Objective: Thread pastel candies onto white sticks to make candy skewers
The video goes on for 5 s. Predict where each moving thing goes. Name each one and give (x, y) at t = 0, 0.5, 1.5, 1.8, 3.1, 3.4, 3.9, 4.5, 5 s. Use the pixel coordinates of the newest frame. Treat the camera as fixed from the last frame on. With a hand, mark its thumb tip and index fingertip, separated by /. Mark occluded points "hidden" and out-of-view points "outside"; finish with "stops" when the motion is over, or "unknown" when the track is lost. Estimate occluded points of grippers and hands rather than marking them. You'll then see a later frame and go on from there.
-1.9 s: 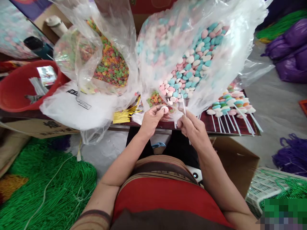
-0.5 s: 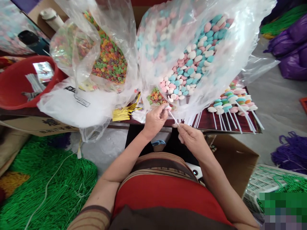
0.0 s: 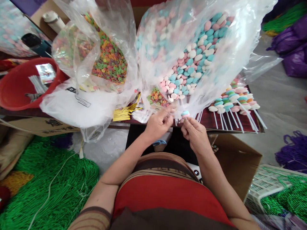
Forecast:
white stick: (185, 116) (188, 115) (183, 117) (173, 116) (172, 116) (172, 119) (172, 119) (176, 107) (179, 98)
pink and blue candy: (185, 114) (189, 116) (184, 118) (174, 117) (173, 117) (173, 120) (172, 119) (176, 105) (180, 95)
orange ring candy: hidden hidden hidden (161, 98) (164, 102) (166, 105) (170, 114) (175, 101) (179, 91)
left hand: (169, 114)/(176, 107) (156, 101)/(158, 101) (158, 105)/(161, 105) (163, 99)/(159, 99) (166, 99)/(162, 101) (166, 103)/(165, 105) (171, 110)/(167, 101) (170, 99)/(172, 102) (176, 101)/(170, 100)
right hand: (182, 117)/(180, 123) (187, 119)/(182, 124) (183, 122)/(177, 126) (174, 122)/(169, 126) (172, 121)/(167, 126) (173, 124)/(167, 128) (170, 122)/(166, 127) (173, 94)/(174, 97) (175, 102)/(176, 102)

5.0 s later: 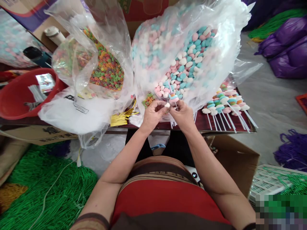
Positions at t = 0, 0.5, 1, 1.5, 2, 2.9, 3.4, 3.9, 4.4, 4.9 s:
white stick: (173, 102) (182, 98) (176, 105) (174, 105) (174, 105) (176, 102) (168, 113) (168, 122) (173, 125) (170, 125)
pink and blue candy: (174, 99) (182, 100) (176, 102) (174, 102) (173, 102) (175, 99) (168, 111) (169, 124) (173, 125) (170, 125)
orange ring candy: (173, 96) (182, 95) (176, 98) (173, 98) (173, 99) (174, 95) (167, 108) (167, 121) (171, 122) (169, 122)
white candy: (167, 105) (168, 106) (167, 109) (168, 109) (166, 110) (157, 110) (152, 105) (155, 105) (161, 108) (163, 110)
left hand: (170, 105)/(165, 105) (171, 107)/(165, 107) (169, 113)/(167, 106) (168, 110)/(167, 108) (171, 112)/(168, 111) (161, 109)/(158, 110) (154, 103)/(152, 103) (159, 105)/(155, 104) (164, 109)/(161, 107) (164, 110)/(163, 109)
right hand: (170, 106)/(171, 106) (171, 106)/(174, 106) (167, 109)/(169, 105) (166, 110)/(167, 107) (169, 107)/(168, 109) (169, 106)/(170, 106) (168, 113)/(164, 119) (170, 128)/(163, 130) (173, 129)/(169, 137) (170, 129)/(165, 133)

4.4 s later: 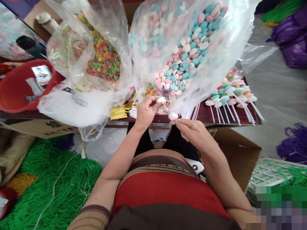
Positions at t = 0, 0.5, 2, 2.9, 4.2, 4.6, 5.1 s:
white stick: (173, 118) (171, 118) (184, 111) (172, 115) (172, 115) (171, 115) (179, 109)
pink and blue candy: (174, 118) (171, 117) (184, 109) (172, 114) (172, 114) (171, 114) (179, 108)
orange ring candy: (172, 114) (169, 114) (183, 105) (170, 110) (170, 110) (169, 111) (178, 103)
white candy: (161, 100) (163, 102) (182, 99) (167, 106) (167, 106) (166, 106) (177, 98)
green ring candy: hidden hidden hidden (160, 93) (161, 96) (163, 101) (177, 95)
left hand: (165, 101)/(161, 99) (165, 102)/(163, 101) (155, 96)/(157, 97) (160, 91)/(158, 94) (161, 95)/(159, 97) (161, 99)/(162, 99) (156, 94)/(158, 91)
right hand: (174, 122)/(169, 129) (171, 121)/(165, 126) (181, 112)/(176, 115) (171, 117)/(166, 121) (171, 117)/(166, 121) (170, 117)/(165, 121) (175, 110)/(173, 115)

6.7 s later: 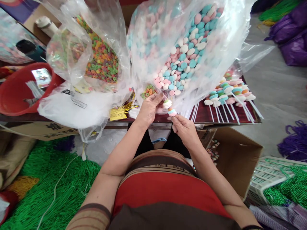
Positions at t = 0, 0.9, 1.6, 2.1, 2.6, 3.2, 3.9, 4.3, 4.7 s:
white stick: (172, 114) (184, 85) (182, 88) (175, 96) (174, 95) (178, 110) (174, 116) (174, 116) (169, 110)
pink and blue candy: (172, 112) (184, 83) (181, 85) (174, 93) (174, 92) (177, 107) (174, 114) (173, 114) (167, 109)
orange ring candy: (170, 109) (183, 78) (181, 81) (172, 89) (172, 87) (176, 103) (172, 110) (171, 110) (165, 105)
white candy: (167, 104) (182, 73) (180, 75) (170, 84) (170, 82) (174, 98) (169, 106) (169, 105) (162, 102)
green ring candy: (166, 101) (182, 70) (179, 71) (169, 81) (169, 78) (173, 93) (167, 101) (167, 102) (160, 99)
reddish ring candy: (164, 96) (182, 67) (179, 69) (168, 78) (167, 75) (172, 90) (167, 99) (166, 100) hidden
pink and blue candy: hidden hidden (159, 95) (164, 95) (165, 96) (160, 94) (164, 95) (165, 98) (158, 96)
left hand: (165, 89)/(164, 98) (168, 88)/(171, 87) (165, 90)/(160, 93) (165, 88)/(166, 98) (169, 95)/(168, 97) (162, 92)/(159, 92) (166, 95)/(163, 91) (165, 98)/(167, 96) (159, 95)/(158, 93)
right hand: (170, 115)/(167, 120) (178, 84)/(175, 89) (171, 89)/(172, 91) (167, 96)/(167, 98) (166, 95)/(167, 101) (176, 112)/(170, 116) (174, 119)/(168, 122) (172, 117)/(165, 121) (172, 116)/(170, 119)

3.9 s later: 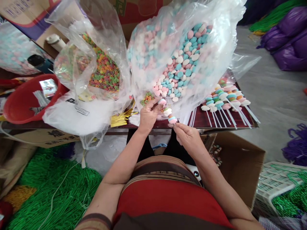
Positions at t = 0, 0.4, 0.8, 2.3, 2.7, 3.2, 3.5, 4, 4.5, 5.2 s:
white stick: (173, 122) (172, 121) (168, 116) (235, 100) (249, 103) hidden hidden hidden hidden hidden
pink and blue candy: (172, 120) (171, 120) (166, 115) (234, 96) (244, 100) hidden hidden hidden hidden hidden
orange ring candy: (170, 116) (170, 116) (164, 111) hidden hidden hidden hidden hidden hidden hidden
white candy: (168, 112) (167, 112) (161, 109) hidden hidden hidden hidden hidden hidden hidden
green ring candy: (166, 108) (165, 109) (159, 106) hidden hidden hidden hidden hidden hidden hidden
pile of candy skewers: (225, 100) (225, 100) (225, 100) (225, 100) (225, 100) (220, 98) (214, 97) (218, 99) stops
left hand: (164, 102)/(162, 98) (164, 105)/(165, 103) (158, 102)/(157, 100) (163, 105)/(162, 99) (162, 106)/(162, 101) (155, 102)/(156, 98) (144, 97)/(146, 94) (175, 117)/(177, 115) (168, 113)/(169, 115) (189, 116)/(185, 125)
right hand: (172, 125)/(167, 127) (170, 123)/(164, 127) (171, 122)/(169, 124) (235, 99)/(229, 104) (256, 92)/(244, 96) (233, 94)/(231, 89) (223, 97)/(223, 91) (196, 114)/(190, 113) (181, 118)/(181, 111) (181, 151)/(176, 136)

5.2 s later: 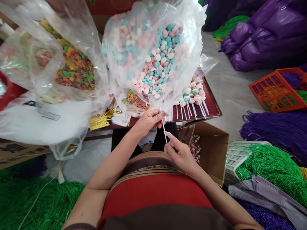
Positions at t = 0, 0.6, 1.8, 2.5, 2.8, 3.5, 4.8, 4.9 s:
white stick: (164, 127) (169, 111) (155, 77) (160, 95) (160, 99) (160, 107) (183, 114) (178, 124)
white candy: hidden hidden (140, 95) (149, 100) (147, 107) (148, 110) (144, 106) (144, 106)
left hand: (169, 111)/(167, 119) (147, 88)/(148, 90) (139, 93)/(137, 95) (149, 98)/(148, 97) (148, 104)/(150, 105) (152, 108)/(149, 107) (148, 106)/(142, 105) (148, 106)/(142, 106)
right hand: (166, 145)/(160, 131) (169, 117)/(165, 115) (151, 84)/(151, 86) (146, 101)/(147, 102) unknown

